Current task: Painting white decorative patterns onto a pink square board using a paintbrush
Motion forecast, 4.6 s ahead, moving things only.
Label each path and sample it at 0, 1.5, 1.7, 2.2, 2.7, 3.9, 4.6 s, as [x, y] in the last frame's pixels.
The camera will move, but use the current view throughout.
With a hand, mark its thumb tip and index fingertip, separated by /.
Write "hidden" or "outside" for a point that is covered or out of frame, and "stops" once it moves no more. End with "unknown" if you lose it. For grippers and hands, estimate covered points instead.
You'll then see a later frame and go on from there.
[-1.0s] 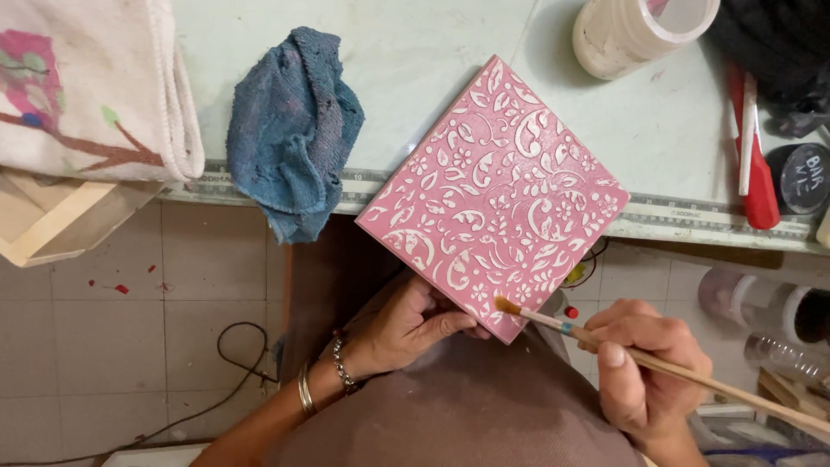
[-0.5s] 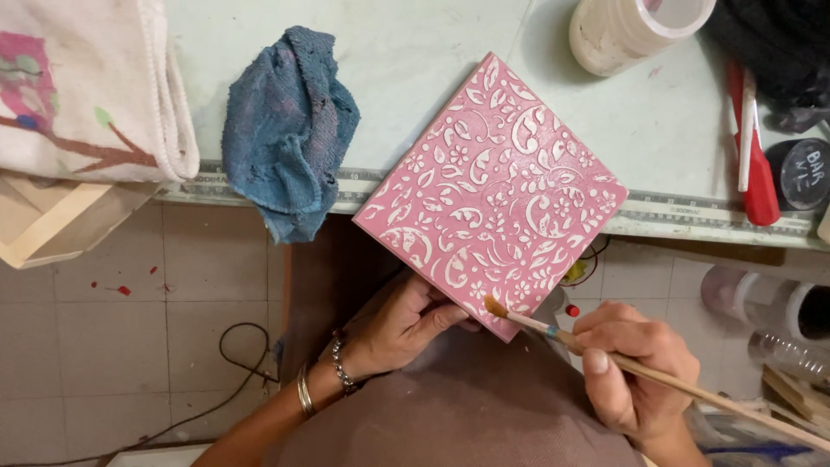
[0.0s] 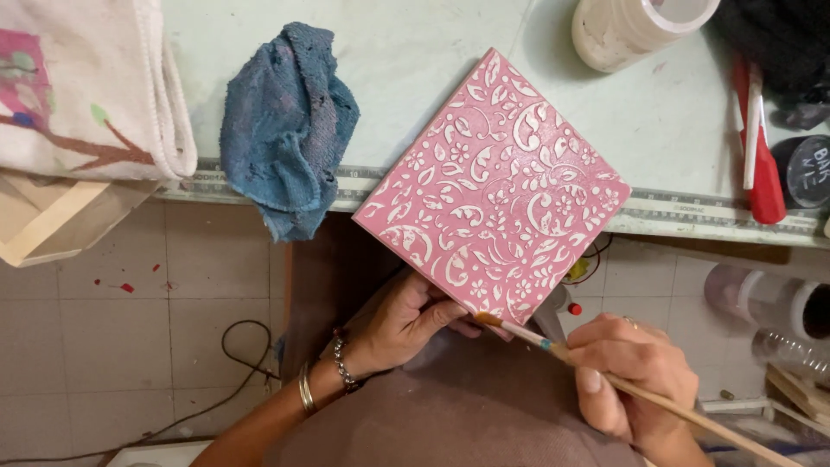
wooden-handled paintbrush: [641, 393] [653, 412] [655, 397] [676, 389] [691, 374] [693, 376] [678, 373]
right hand: [588, 368]/[583, 360] [601, 382]/[597, 374] [616, 373]/[596, 362] [643, 368]/[624, 357] [645, 344]/[613, 348] [638, 341]/[616, 338] [643, 340]/[621, 337]

